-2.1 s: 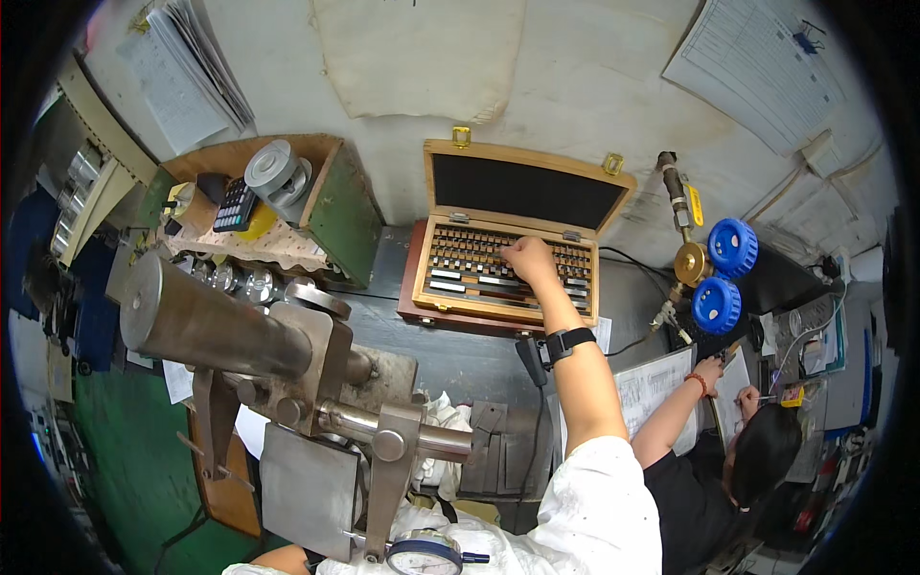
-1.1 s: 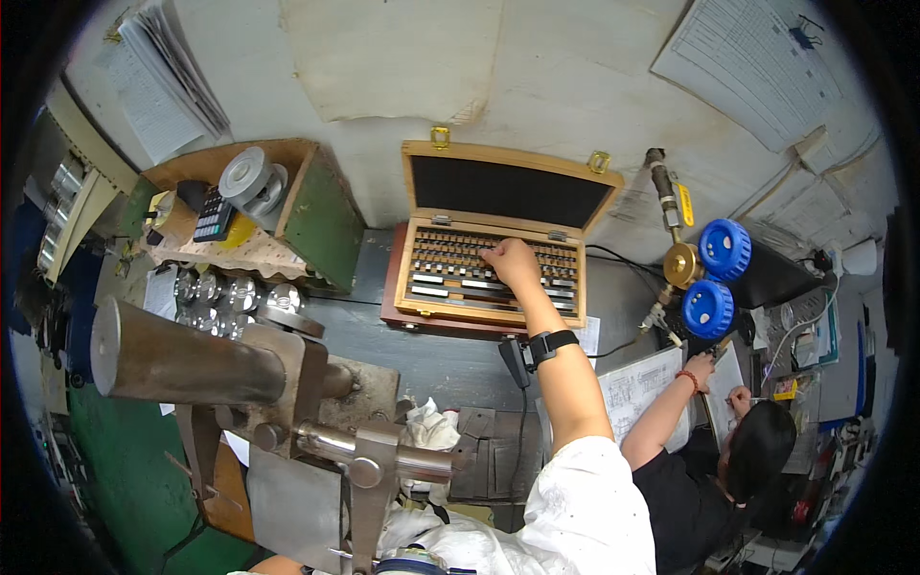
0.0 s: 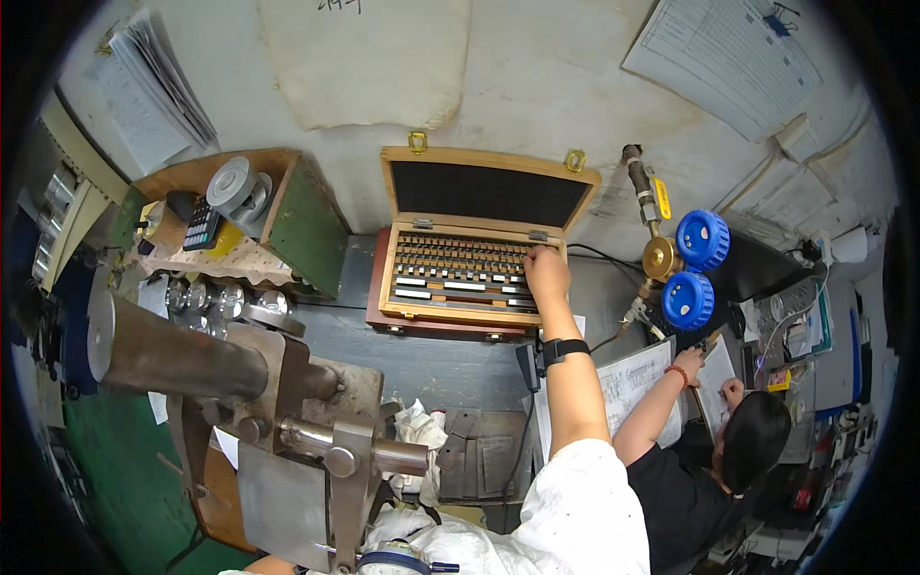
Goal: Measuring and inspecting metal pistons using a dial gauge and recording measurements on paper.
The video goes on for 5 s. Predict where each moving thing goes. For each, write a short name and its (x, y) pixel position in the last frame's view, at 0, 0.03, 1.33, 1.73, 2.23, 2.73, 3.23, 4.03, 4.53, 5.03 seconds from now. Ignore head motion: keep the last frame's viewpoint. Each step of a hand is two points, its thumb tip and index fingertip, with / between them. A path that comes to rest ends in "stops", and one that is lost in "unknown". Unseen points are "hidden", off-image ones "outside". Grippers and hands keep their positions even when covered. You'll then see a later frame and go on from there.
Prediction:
steel gauge block stack: hidden hidden hidden hidden hidden hidden hidden (319, 541) (262, 524) (270, 536)
left hand: (370, 524)/(375, 518) (371, 524)/(375, 518) (428, 543)/(441, 522) (424, 540)/(431, 524) (420, 519)/(428, 515) (427, 524)/(437, 508) (435, 538)/(440, 531) (318, 533)/(335, 512) (259, 524)/(273, 509) (283, 531)/(290, 520)
right hand: (526, 257)/(531, 257) (527, 256)/(532, 257) (447, 523)/(451, 526) (432, 537)/(433, 528) (429, 531)/(429, 525) (437, 531)/(437, 523) (439, 546)/(442, 536) (317, 536)/(321, 532) (257, 517)/(262, 518) (254, 529)/(258, 536)

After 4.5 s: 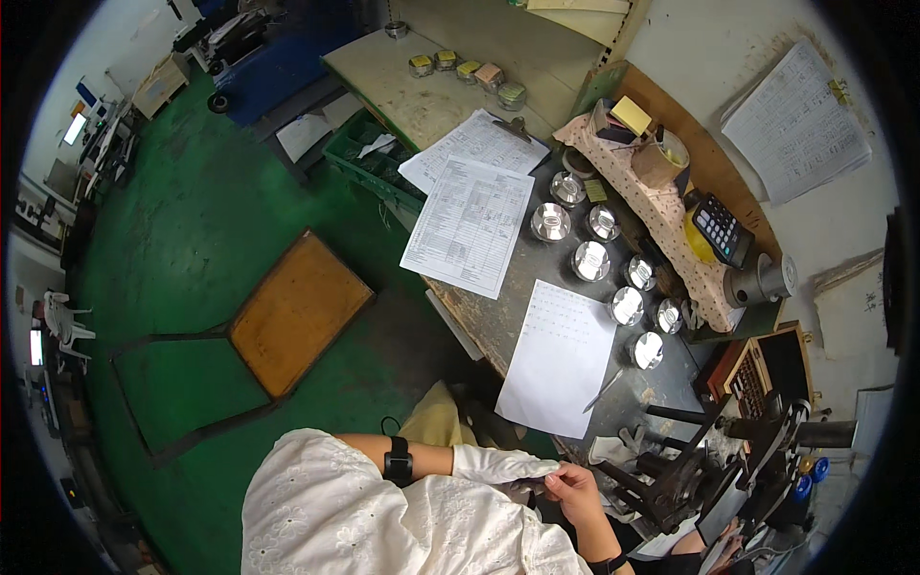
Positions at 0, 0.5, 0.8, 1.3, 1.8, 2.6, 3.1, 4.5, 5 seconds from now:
steel gauge block stack: (532, 484) (516, 495) (513, 495) (507, 495) (509, 502) (507, 499) (510, 477) (560, 412) (585, 379)
left hand: (531, 484)/(555, 474) (511, 489)/(543, 486) (507, 486)/(542, 478) (503, 488)/(537, 479) (501, 493)/(538, 486) (515, 493)/(530, 493) (516, 470)/(532, 466) (554, 373)/(564, 409) (515, 349)/(505, 317)
right hand: (546, 479)/(544, 481) (531, 490)/(529, 498) (528, 489)/(527, 499) (524, 487)/(520, 490) (524, 495)/(521, 495) (521, 492)/(523, 496) (525, 472)/(526, 471) (547, 419)/(561, 413) (580, 380)/(588, 385)

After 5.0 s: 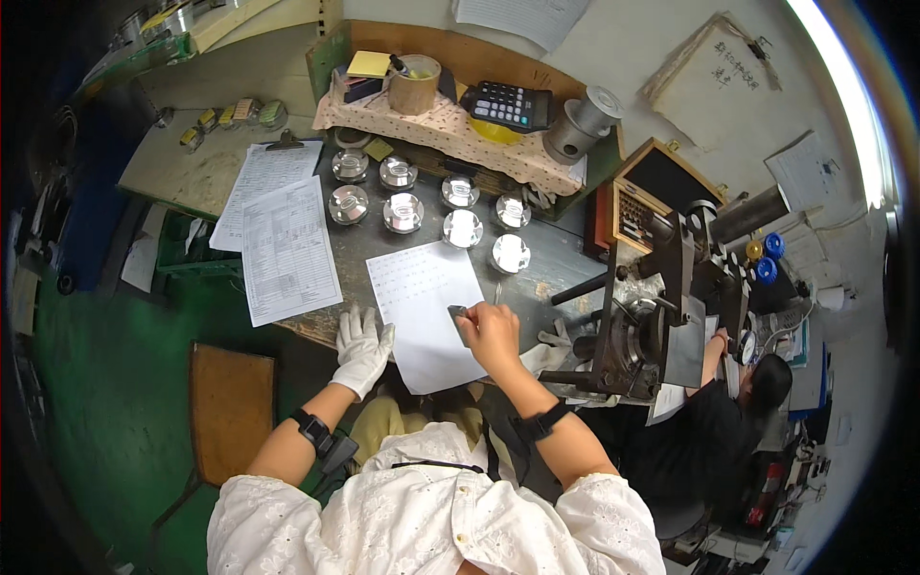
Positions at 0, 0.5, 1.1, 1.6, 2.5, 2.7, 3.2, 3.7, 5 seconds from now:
large grey metal piston: (597, 111) (597, 111) (597, 111) (597, 111) (602, 112) (599, 114) (597, 129) (528, 291) (643, 472)
left hand: (390, 332)/(366, 309) (383, 325)/(348, 302) (393, 326)/(357, 301) (392, 324)/(356, 300) (388, 331)/(350, 308) unknown
right hand: (459, 322)/(471, 321) (456, 307)/(464, 307) (464, 315)/(474, 309) (457, 324)/(469, 294) (589, 111)/(636, 108) (586, 108)/(634, 104) (601, 121)/(633, 122) (561, 275)/(529, 252) (655, 438)/(608, 433)

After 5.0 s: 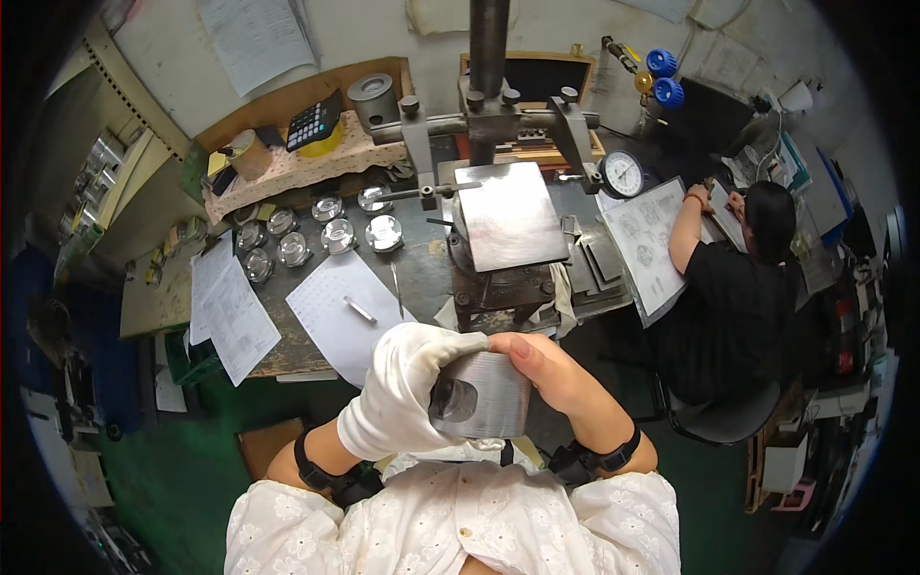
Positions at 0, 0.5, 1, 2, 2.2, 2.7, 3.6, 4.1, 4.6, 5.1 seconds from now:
large grey metal piston: (480, 392) (542, 406) (511, 398) (557, 238) (549, 227) (559, 224) (551, 226) (551, 225) (550, 229) (534, 224)
gauge stand height-adjusting ring with levers: hidden hidden hidden (453, 226) (447, 228) (473, 238) (468, 239) (492, 248) (479, 242) (490, 250)
left hand: (477, 411)/(477, 345) (544, 420)/(555, 352) (521, 413)/(532, 320) (419, 239)/(415, 229) (421, 233)/(419, 224) (464, 230)/(446, 243) (460, 217)/(445, 226) (499, 311)/(478, 322) (466, 238)/(451, 248) (498, 312)/(477, 317)
right hand: (505, 343)/(468, 357) (580, 360)/(519, 364) (551, 372)/(499, 349) (543, 231)/(597, 183) (533, 214)/(601, 180) (551, 203)/(611, 184) (548, 207)/(600, 175) (552, 211)/(596, 175) (557, 212)/(591, 182) (515, 222)/(583, 177)

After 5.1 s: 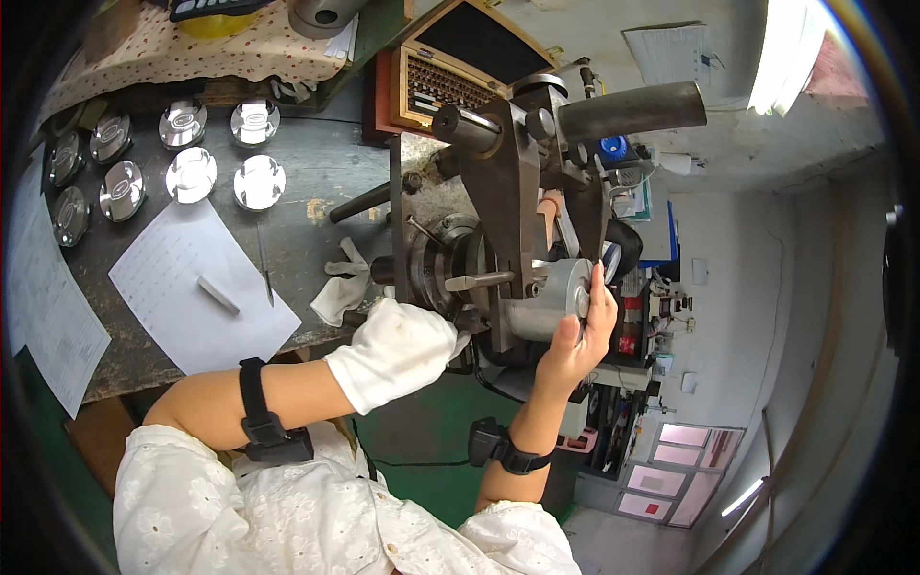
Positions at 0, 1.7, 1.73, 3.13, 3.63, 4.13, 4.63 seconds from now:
large grey metal piston: (553, 300) (572, 316) (572, 316) (563, 311) (582, 303) (540, 298) (571, 293)
left hand: (447, 344)/(420, 346) (428, 228)/(393, 226) (428, 229)/(395, 225) (429, 230)/(400, 228) (432, 233)/(401, 236) (430, 229)/(404, 227) (430, 220)/(413, 213)
right hand: (565, 316)/(600, 267) (628, 312)/(586, 276) (627, 312)/(586, 276) (592, 314)/(609, 278) (596, 317)/(614, 277) (602, 312)/(615, 261) (618, 314)/(620, 258)

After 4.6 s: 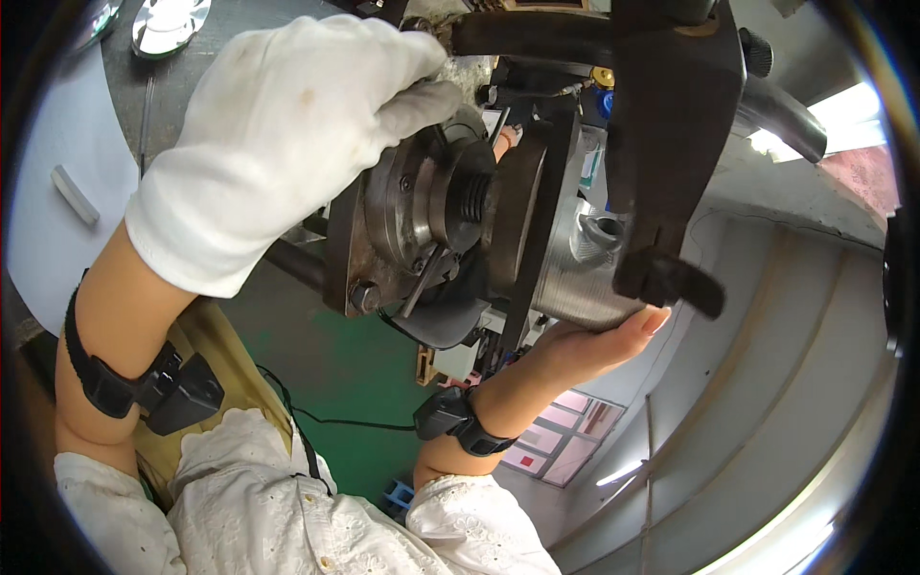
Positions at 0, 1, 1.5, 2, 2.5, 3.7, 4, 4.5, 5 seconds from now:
large grey metal piston: (589, 266) (603, 257) (601, 255) (598, 252) (593, 249) (598, 247) (597, 244) (592, 240) (583, 239)
gauge stand height-adjusting ring with levers: (414, 198) (425, 241) (430, 262) (427, 258) (425, 254) (423, 165) (423, 163) (437, 160) hidden
left hand: (434, 97)/(403, 79) (460, 201)/(414, 187) (385, 153)/(374, 156) (433, 211)/(413, 208) (400, 133)/(385, 139) (386, 249)/(371, 250) (384, 250)/(371, 248) (395, 210)/(375, 212) (444, 200)/(441, 178)
right hand: (667, 321)/(653, 241) (670, 303)/(652, 247) (672, 291)/(640, 252) (663, 291)/(641, 258) (664, 293)/(645, 243) (681, 286)/(658, 236) (681, 280)/(660, 236) (669, 275)/(651, 236) (667, 272)/(649, 232)

